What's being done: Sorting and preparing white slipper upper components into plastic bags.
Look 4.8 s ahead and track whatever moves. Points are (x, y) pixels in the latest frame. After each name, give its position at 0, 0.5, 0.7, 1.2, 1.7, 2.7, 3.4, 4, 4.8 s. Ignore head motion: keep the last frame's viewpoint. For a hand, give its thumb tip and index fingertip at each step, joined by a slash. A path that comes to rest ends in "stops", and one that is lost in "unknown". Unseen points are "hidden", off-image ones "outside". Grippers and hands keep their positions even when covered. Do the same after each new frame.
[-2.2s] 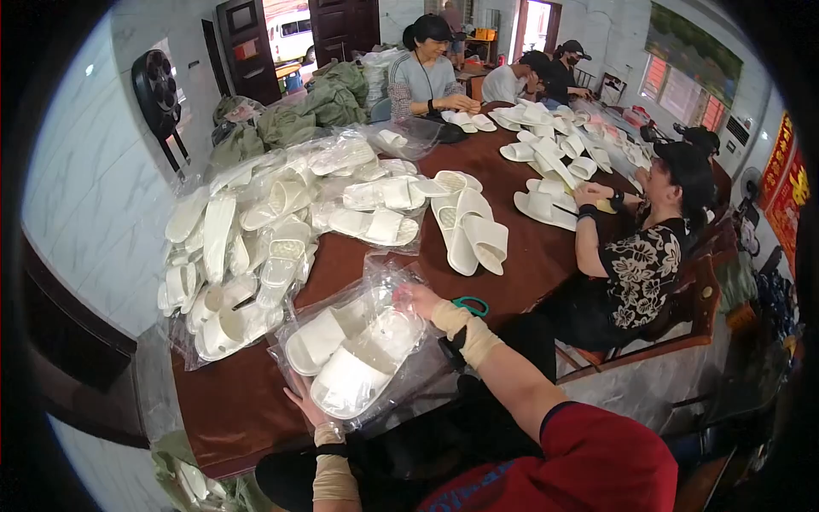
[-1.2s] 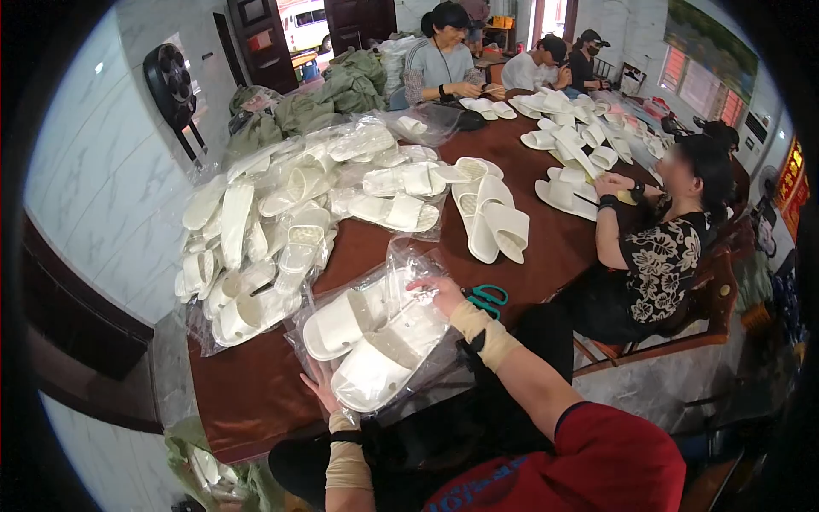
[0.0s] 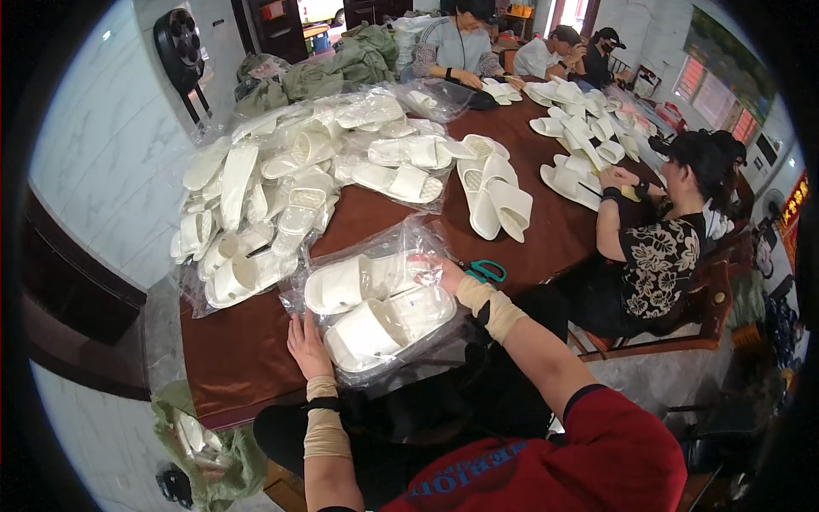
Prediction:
white slide slipper: (365, 280) (388, 266) (449, 234) (523, 116) (372, 263) stops
white slide slipper: (389, 328) (411, 312) (467, 281) (511, 182) (395, 313) stops
teal-handled scissors: (481, 271) (481, 271) (481, 271) (481, 271) (481, 271) (483, 267) (500, 269) (388, 309) (472, 260)
thin clear tie band: hidden hidden hidden hidden hidden hidden (352, 302) (343, 287) (267, 300)
left hand: (315, 329)/(308, 311) (317, 326)/(310, 308) (318, 326)/(313, 308) (316, 325)/(310, 308) (314, 329)/(305, 312) (332, 314)/(333, 294) (345, 315)/(343, 310) (333, 291)/(329, 288) (261, 306)/(258, 302)
right hand: (418, 282)/(408, 260) (444, 274)/(432, 256) (503, 243)/(490, 225) (564, 156)/(560, 135) (433, 275)/(422, 261) (486, 276)/(493, 262) (497, 273)/(507, 256) (409, 313)/(389, 279) (478, 265)/(477, 237)

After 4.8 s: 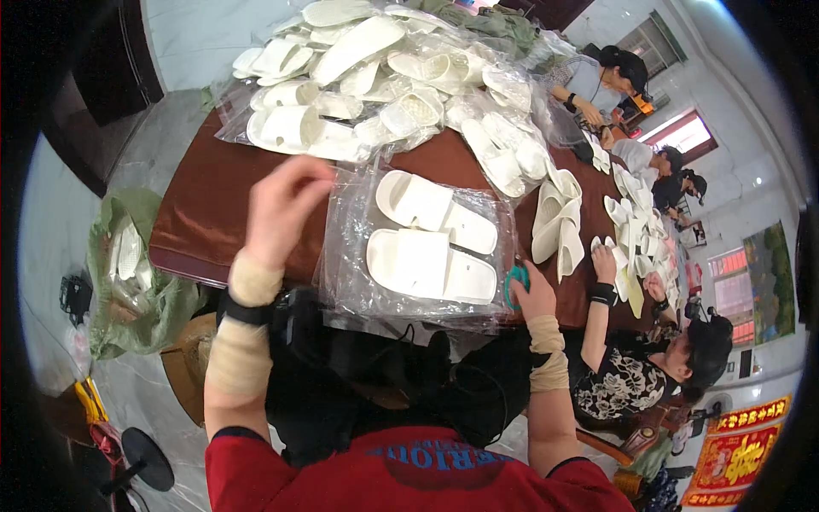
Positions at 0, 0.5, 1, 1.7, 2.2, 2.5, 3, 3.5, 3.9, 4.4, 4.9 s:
white slide slipper: (436, 211) (436, 211) (436, 211) (436, 211) (436, 219) (443, 209) (595, 167) (597, 208) stops
white slide slipper: (431, 268) (431, 268) (431, 268) (476, 301) (466, 238) (461, 236) (594, 182) (599, 219) stops
white textured slide slipper: hidden hidden hidden hidden hidden hidden (507, 139) (497, 143) (520, 129) (438, 229) (423, 227)
white textured slide slipper: hidden hidden hidden hidden hidden hidden (484, 157) (468, 153) (477, 138) (403, 288) (401, 287)
clear plastic bag: hidden hidden hidden hidden hidden hidden (493, 148) (484, 149) (506, 137) (439, 267) (413, 264)
thin clear tie band: (339, 183) (181, 310) hidden hidden hidden hidden hidden hidden hidden hidden hidden
left hand: (328, 184)/(328, 178) (171, 347)/(169, 345) (182, 320)/(174, 310) (371, 237)/(372, 202) (373, 239)/(377, 203) (369, 237)/(366, 202) (366, 241)/(365, 211) (362, 247)/(359, 215) (368, 243)/(367, 212) stops
right hand: (515, 283)/(528, 260) (529, 278)/(532, 259) (492, 288)/(490, 276) (485, 295)/(493, 288) (467, 256)/(467, 245) (464, 228)/(465, 219) (580, 178)/(581, 176) (519, 172)/(514, 182) (535, 151)/(526, 149) (429, 336)/(408, 340) (496, 244)/(491, 236)

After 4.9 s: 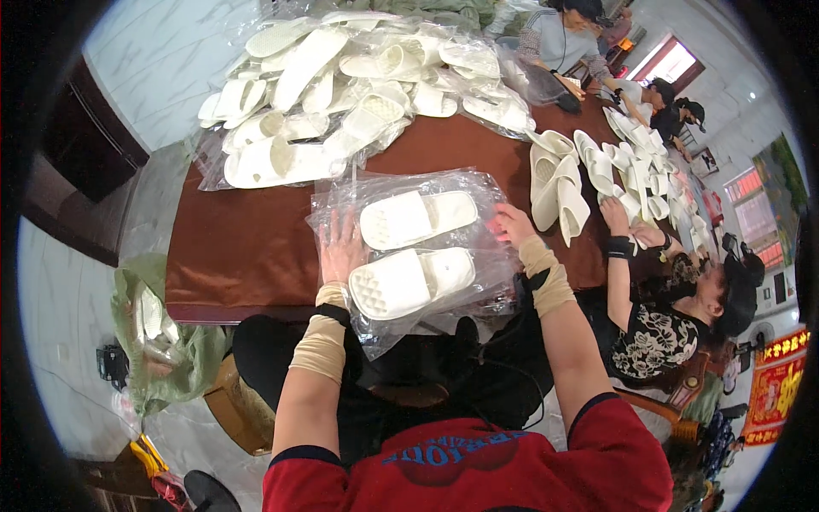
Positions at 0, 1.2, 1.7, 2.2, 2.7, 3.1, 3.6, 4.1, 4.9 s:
white textured slide slipper: (418, 218) (418, 218) (420, 216) (419, 212) (404, 215) (439, 204) (440, 193) (525, 173) (428, 165)
white textured slide slipper: (412, 282) (411, 285) (439, 260) (438, 260) (436, 263) (450, 252) (443, 239) (525, 225) (430, 240)
clear plastic bag: (415, 256) (414, 257) (415, 255) (413, 253) (411, 254) (417, 248) (412, 238) (424, 238) (419, 243)
thin clear tie band: hidden hidden hidden hidden hidden hidden hidden (523, 212) (456, 217)
left hand: (366, 245)/(358, 216) (368, 245)/(358, 219) (370, 241)/(358, 219) (373, 240)/(362, 214) (370, 239)/(362, 212) (374, 240)/(364, 209) (304, 204)/(305, 189) (356, 254)/(348, 228) (350, 256)/(345, 230)
right hand: (498, 217)/(492, 209) (463, 260)/(460, 251) (482, 231)/(479, 224) (471, 212)/(473, 203) (466, 207)/(463, 201) (496, 218)/(491, 216) (493, 214)/(491, 212) (570, 196)/(581, 195) (504, 206)/(495, 205)

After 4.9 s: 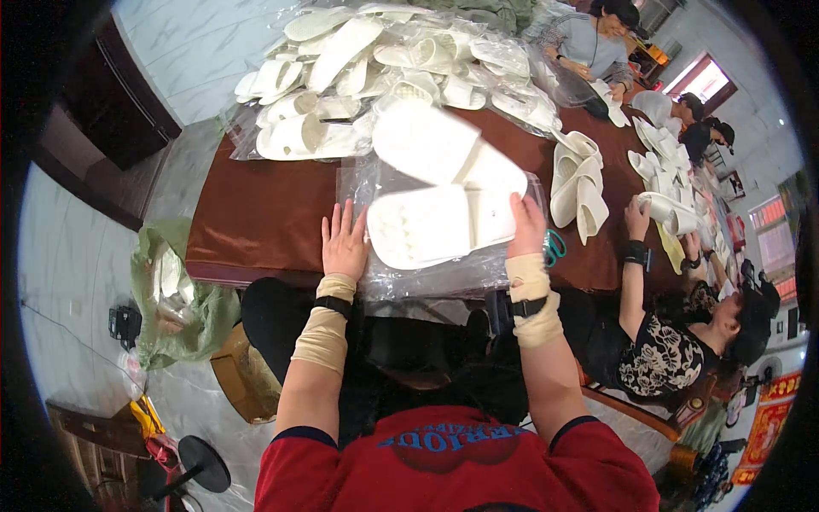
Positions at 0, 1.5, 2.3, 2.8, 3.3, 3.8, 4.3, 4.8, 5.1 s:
teal-handled scissors: (553, 244) (548, 250) (449, 216) (491, 214) (556, 246) stops
white textured slide slipper: (447, 152) (433, 201) (433, 201) (433, 201) (433, 201) (433, 201) (433, 201) (433, 201) (442, 203)
white textured slide slipper: (443, 223) (437, 253) (437, 253) (437, 253) (437, 253) (437, 253) (425, 248) (509, 255) (471, 213)
thin clear tie band: (471, 205) (389, 201) (401, 195) (389, 189) (209, 320) hidden hidden hidden hidden
left hand: (367, 235)/(364, 210) (380, 198)/(379, 202) (390, 192)/(390, 196) (381, 187)/(383, 192) (177, 314)/(180, 308) (238, 367)/(236, 367) (330, 233)/(327, 212) (389, 222)/(389, 196) (386, 229)/(391, 200)
right hand: (518, 197)/(510, 196) (546, 262)/(556, 242) (453, 229)/(453, 196) (492, 227)/(498, 202) (558, 253)/(562, 233) (537, 234)/(537, 222) (457, 228)/(450, 223) (497, 268)/(497, 252) (461, 226)/(453, 219)

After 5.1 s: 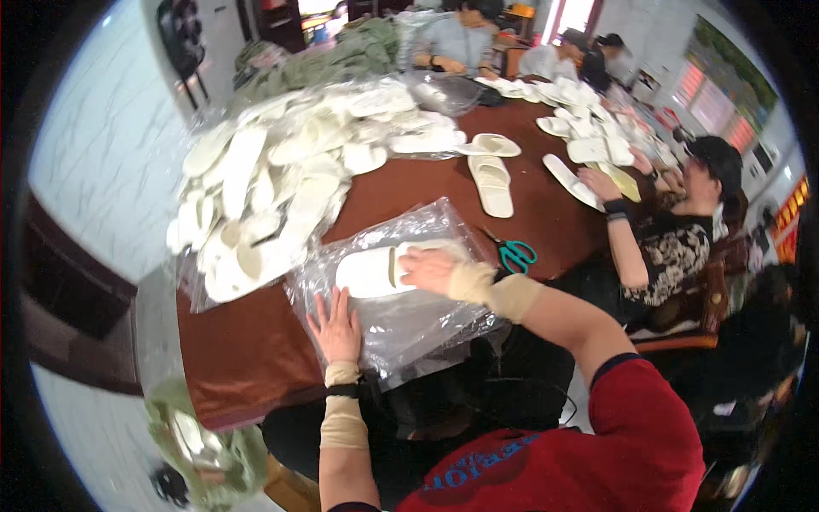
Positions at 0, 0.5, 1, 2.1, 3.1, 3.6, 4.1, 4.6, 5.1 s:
white textured slide slipper: (390, 270) (456, 167) (487, 183) stops
white textured slide slipper: (422, 264) (464, 188) (498, 168) stops
white textured slide slipper: hidden hidden hidden hidden (312, 190) (312, 190) (311, 198) (307, 170) (362, 282)
white textured slide slipper: hidden hidden hidden hidden hidden hidden hidden (302, 195) (396, 295)
clear plastic bag: hidden hidden hidden hidden (312, 196) (312, 196) (311, 202) (304, 183) (387, 290)
left hand: (355, 315)/(346, 288) (347, 317)/(328, 294) (313, 313)/(310, 296) (361, 376)/(355, 356) (371, 368)/(365, 350) (324, 297)/(319, 278) (296, 228)/(276, 223) (247, 182)/(245, 186) (423, 218)/(444, 182)
right hand: (418, 281)/(408, 278) (463, 198)/(462, 179) (485, 341)/(477, 328) (480, 335)/(475, 316) (463, 316)/(457, 289) (470, 311)/(463, 282) (472, 313)/(467, 284) (471, 309)/(465, 280) (467, 308)/(460, 280)

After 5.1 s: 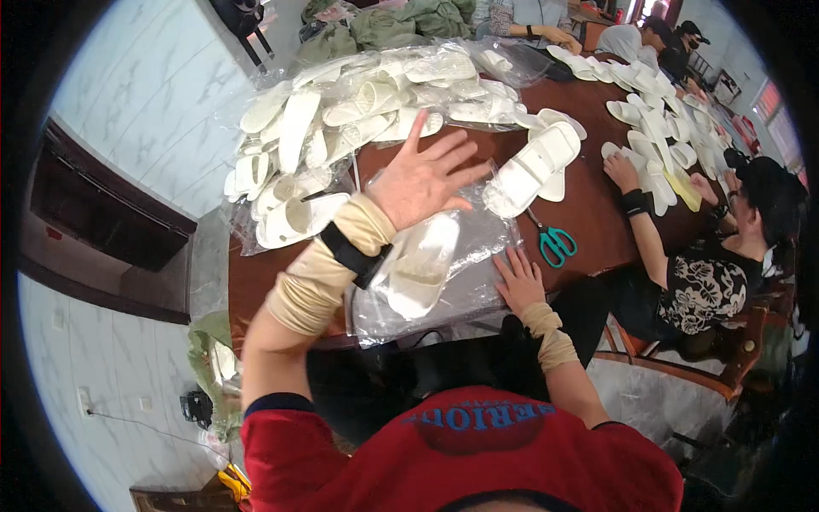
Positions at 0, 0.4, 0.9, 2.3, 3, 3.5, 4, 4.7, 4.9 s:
white textured slide slipper: (394, 250) (431, 222) (431, 222) (405, 238) (413, 229) (412, 232) stops
white textured slide slipper: (425, 265) (448, 262) (448, 262) (414, 282) (417, 277) (417, 282) (418, 284) (423, 279) (429, 273)
clear plastic bag: (416, 260) (438, 244) (440, 244) (425, 256) (438, 253) stops
left hand: (451, 200)/(475, 167) (393, 301)/(372, 281) (400, 288)/(391, 275) (356, 240)/(349, 237) (351, 237)/(346, 234) (347, 223)/(348, 226) (354, 238)/(350, 230) stops
right hand: (499, 286)/(497, 258) (499, 285)/(499, 257) (510, 215)/(507, 202) (485, 201)/(495, 201) (489, 213)/(495, 213) (510, 206)/(505, 208) (459, 242)/(455, 229) (446, 253)/(457, 239) (450, 251)/(457, 239)

